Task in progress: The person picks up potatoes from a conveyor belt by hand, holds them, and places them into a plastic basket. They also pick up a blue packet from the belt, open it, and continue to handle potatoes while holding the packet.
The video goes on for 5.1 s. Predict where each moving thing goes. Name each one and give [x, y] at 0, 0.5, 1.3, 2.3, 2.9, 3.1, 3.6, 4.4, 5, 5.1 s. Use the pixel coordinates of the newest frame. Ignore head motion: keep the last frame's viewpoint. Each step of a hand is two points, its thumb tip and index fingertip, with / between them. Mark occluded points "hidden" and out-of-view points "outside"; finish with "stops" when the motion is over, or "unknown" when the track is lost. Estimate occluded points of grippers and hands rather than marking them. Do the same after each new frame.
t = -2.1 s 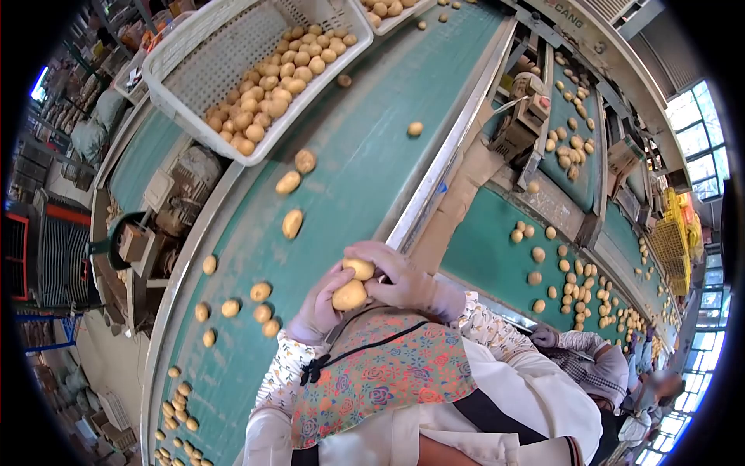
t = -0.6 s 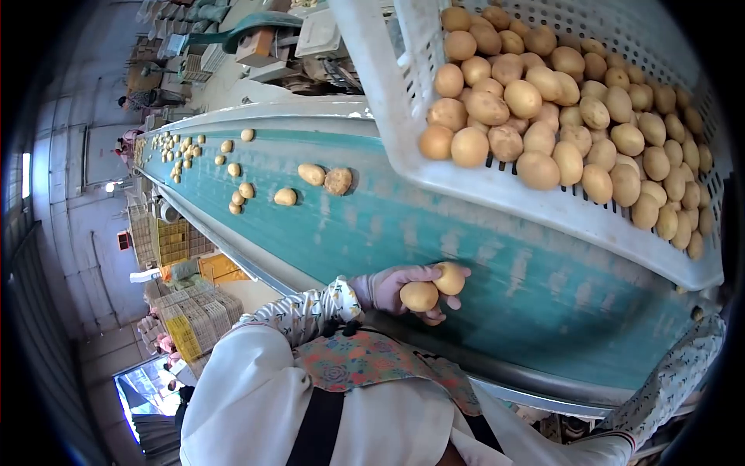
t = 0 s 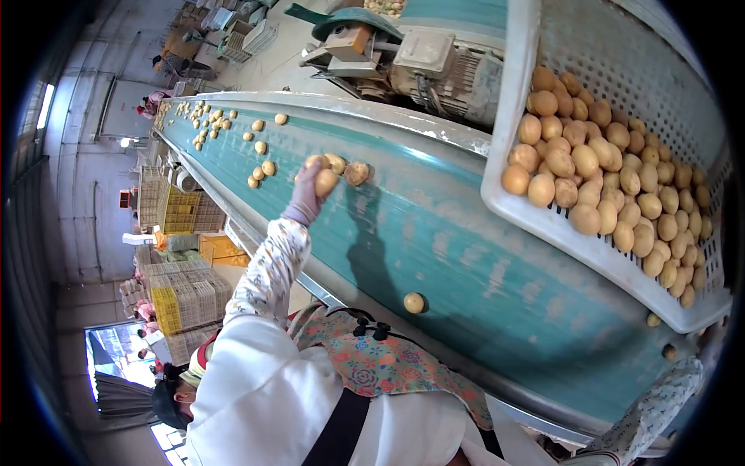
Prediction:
blue foil packet: hidden hidden hidden [284, 256] [284, 256] [284, 254] [293, 243] [307, 258] [301, 261] [299, 263]
handful of yellow potatoes: [321, 175] [328, 167] [353, 368] [247, 309] [241, 311] [240, 313] [230, 299] [225, 292] [215, 291] [216, 295]
handful of yellow potatoes: hidden [543, 362] [387, 402] [250, 302] hidden hidden hidden hidden hidden hidden
left hand: [318, 158]/[322, 158] [323, 146]/[334, 152] [347, 357]/[372, 365] [238, 307]/[254, 295] [233, 304]/[241, 292] [234, 309]/[237, 295] [224, 298]/[225, 283] [217, 290]/[218, 277] [208, 294]/[207, 280] [210, 297]/[209, 285]

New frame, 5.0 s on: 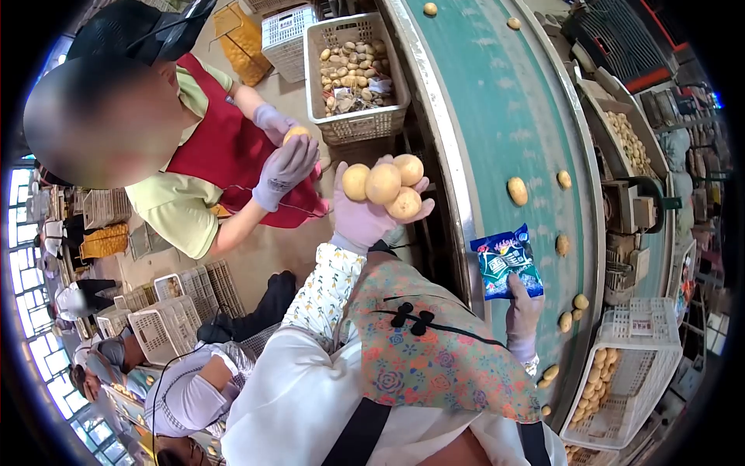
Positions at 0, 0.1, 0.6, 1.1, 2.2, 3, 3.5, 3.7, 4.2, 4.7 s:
blue foil packet: [505, 263] [503, 263] [488, 265] [488, 267] [573, 426] [506, 322] [503, 287] [506, 308] [512, 333] [502, 349]
handful of yellow potatoes: [384, 184] [383, 194] [380, 201] [353, 197] [499, 242] hidden hidden hidden hidden hidden
left hand: [346, 163]/[387, 155] [345, 171]/[385, 166] [333, 182]/[378, 180] [315, 179]/[349, 171] [497, 213]/[518, 231] [475, 282]/[492, 256] [502, 302]/[503, 301] [506, 323]/[505, 322] [510, 358]/[509, 346] [511, 372]/[514, 359]
right hand: [514, 276]/[512, 268] [510, 276]/[508, 268] [492, 277]/[490, 266] [490, 282]/[487, 272] [577, 428]/[576, 428] [515, 332]/[517, 321] [530, 311]/[530, 292] [526, 337]/[530, 320] [540, 372]/[558, 352] [533, 388]/[560, 365]

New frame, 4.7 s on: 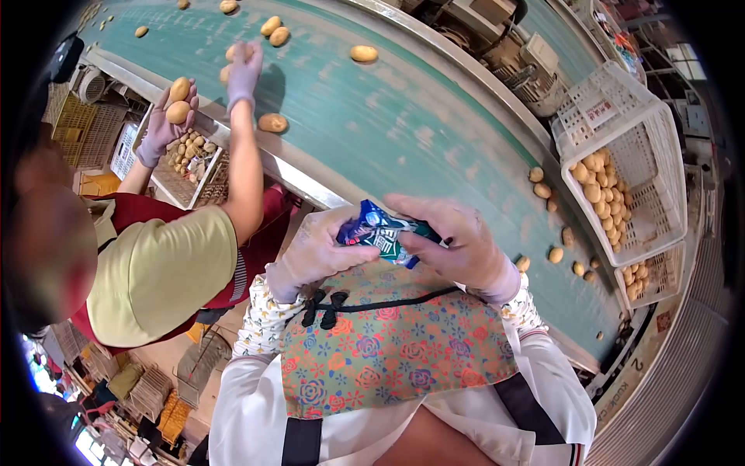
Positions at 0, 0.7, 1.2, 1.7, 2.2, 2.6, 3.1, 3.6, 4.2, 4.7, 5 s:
blue foil packet: [388, 233] [407, 252] [416, 271] [429, 315] [467, 312] [446, 313] [448, 322] [445, 322] [444, 322] [465, 353] [487, 367]
left hand: [373, 250]/[370, 234] [381, 278]/[387, 248] [411, 312]/[404, 274] [420, 319]/[413, 295] [422, 316]/[420, 293] [423, 330]/[421, 303] [418, 326]/[420, 298] [421, 313]/[425, 293] [432, 338]/[442, 305] [456, 390]/[468, 336] [469, 373]/[483, 345]
right hand: [404, 249]/[396, 195] [398, 284]/[397, 263] [409, 300]/[408, 285] [448, 326]/[453, 278] [499, 283]/[488, 250] [503, 321]/[502, 265] [487, 310]/[471, 289] [482, 355]/[484, 317] [463, 319]/[459, 301] [482, 341]/[485, 329] [497, 367]/[507, 357]

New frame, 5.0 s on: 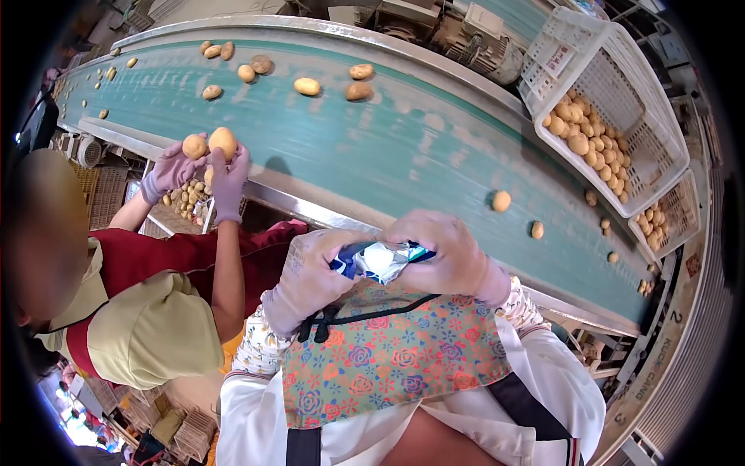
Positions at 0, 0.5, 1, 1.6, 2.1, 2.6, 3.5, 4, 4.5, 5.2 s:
blue foil packet: [381, 260] [390, 404] hidden hidden hidden [241, 296] [231, 173] [283, 190] [250, 224] [208, 206]
left hand: [369, 272]/[371, 238] [378, 346]/[391, 315] [365, 357]/[359, 335] [372, 348]/[385, 339] [352, 313]/[341, 307] [285, 261]/[260, 253] [257, 192]/[260, 167] [289, 181]/[290, 181] [231, 227]/[238, 228] [214, 199]/[218, 194]
right hand: [395, 262]/[388, 240] [422, 343]/[397, 332] [400, 393]/[358, 399] [414, 366]/[393, 373] [384, 378]/[353, 374] [283, 276]/[256, 266] [256, 166]/[243, 153] [256, 167]/[243, 155] [344, 215]/[342, 206] [351, 208]/[349, 204]

